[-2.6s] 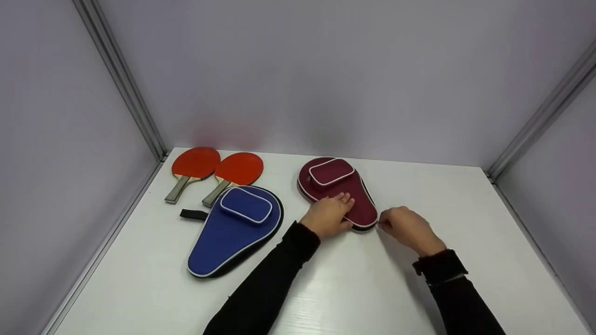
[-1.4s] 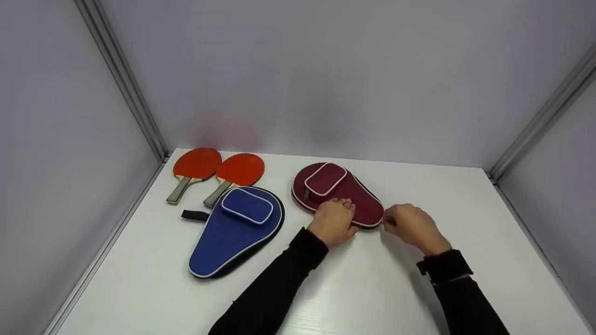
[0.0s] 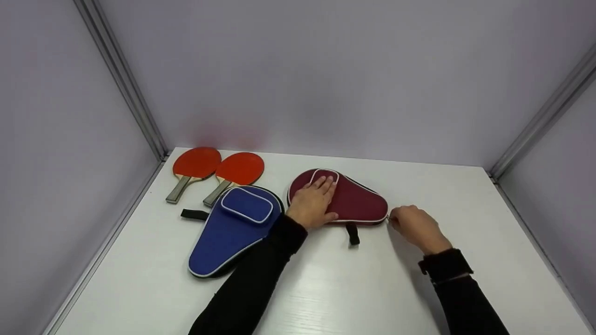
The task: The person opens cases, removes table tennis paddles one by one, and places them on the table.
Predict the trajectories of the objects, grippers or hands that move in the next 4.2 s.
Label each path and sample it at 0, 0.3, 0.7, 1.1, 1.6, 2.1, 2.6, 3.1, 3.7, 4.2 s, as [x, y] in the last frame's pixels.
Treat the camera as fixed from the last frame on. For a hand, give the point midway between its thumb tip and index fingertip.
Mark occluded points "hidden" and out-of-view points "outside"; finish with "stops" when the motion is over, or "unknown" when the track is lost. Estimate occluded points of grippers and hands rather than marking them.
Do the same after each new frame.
maroon paddle case: [334, 197] [334, 197] [334, 197] [334, 198] [334, 206] [336, 224] stops
left hand: [337, 197] [336, 198] [335, 187] [331, 182] [334, 188] [338, 199] [346, 204] [357, 208] [351, 197] [347, 193]
right hand: [391, 224] [389, 229] [383, 232] [377, 237] [369, 239] [373, 222] [376, 220] [375, 222] [370, 222] [368, 227]

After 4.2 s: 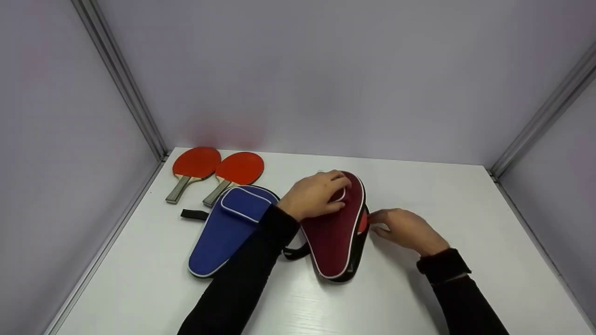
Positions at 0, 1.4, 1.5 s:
left hand: [348, 193] [317, 172] [313, 173]
right hand: [369, 226] [383, 224] [383, 223]

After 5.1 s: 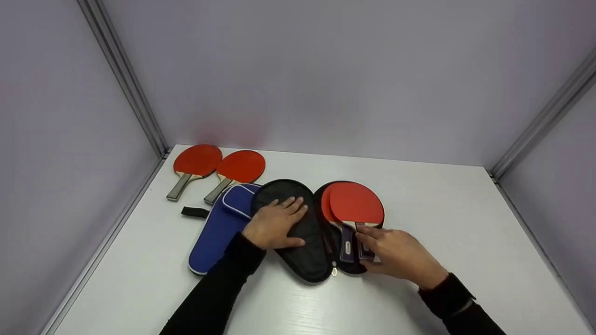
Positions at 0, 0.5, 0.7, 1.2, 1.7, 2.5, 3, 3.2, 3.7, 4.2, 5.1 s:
red paddle with purple handle: [358, 212] [361, 200] [364, 197] [377, 191] [406, 180] [455, 178] [471, 181] [472, 181] [472, 182] [470, 184] [471, 188]
right hand: [360, 246] [370, 226] [376, 217] [403, 203] [428, 192] [480, 191] [494, 195] [489, 197] [485, 203] [479, 207] [481, 216]

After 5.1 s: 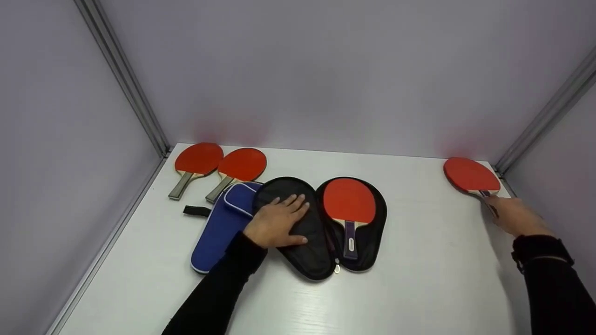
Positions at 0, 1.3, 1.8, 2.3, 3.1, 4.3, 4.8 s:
right hand: [486, 211] [440, 188] [416, 193] [392, 205] [361, 232] [351, 243] [356, 235]

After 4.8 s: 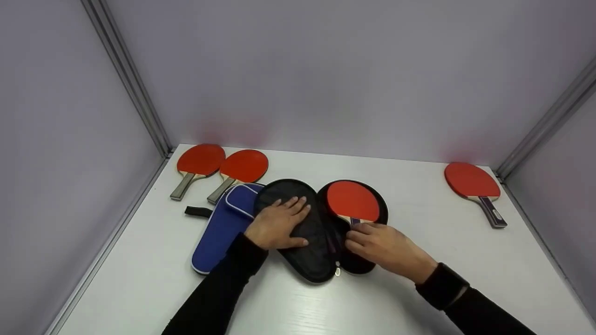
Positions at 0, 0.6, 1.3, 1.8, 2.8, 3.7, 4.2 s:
red paddle with purple handle: [354, 209] [356, 203] [365, 192] [377, 181] [413, 175] [425, 174] [425, 175]
right hand: [357, 238] [363, 226] [382, 200] [402, 190] [439, 182] [440, 187] [431, 194]

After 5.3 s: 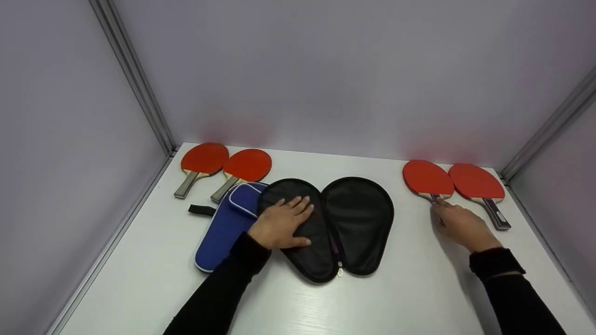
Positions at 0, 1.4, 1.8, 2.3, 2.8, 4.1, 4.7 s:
maroon paddle case: hidden [326, 227] [327, 226] [327, 226] [329, 227] [340, 234] [340, 239]
right hand: [433, 215] [370, 232] [370, 232] [383, 224] [383, 230] [375, 240] [371, 240]

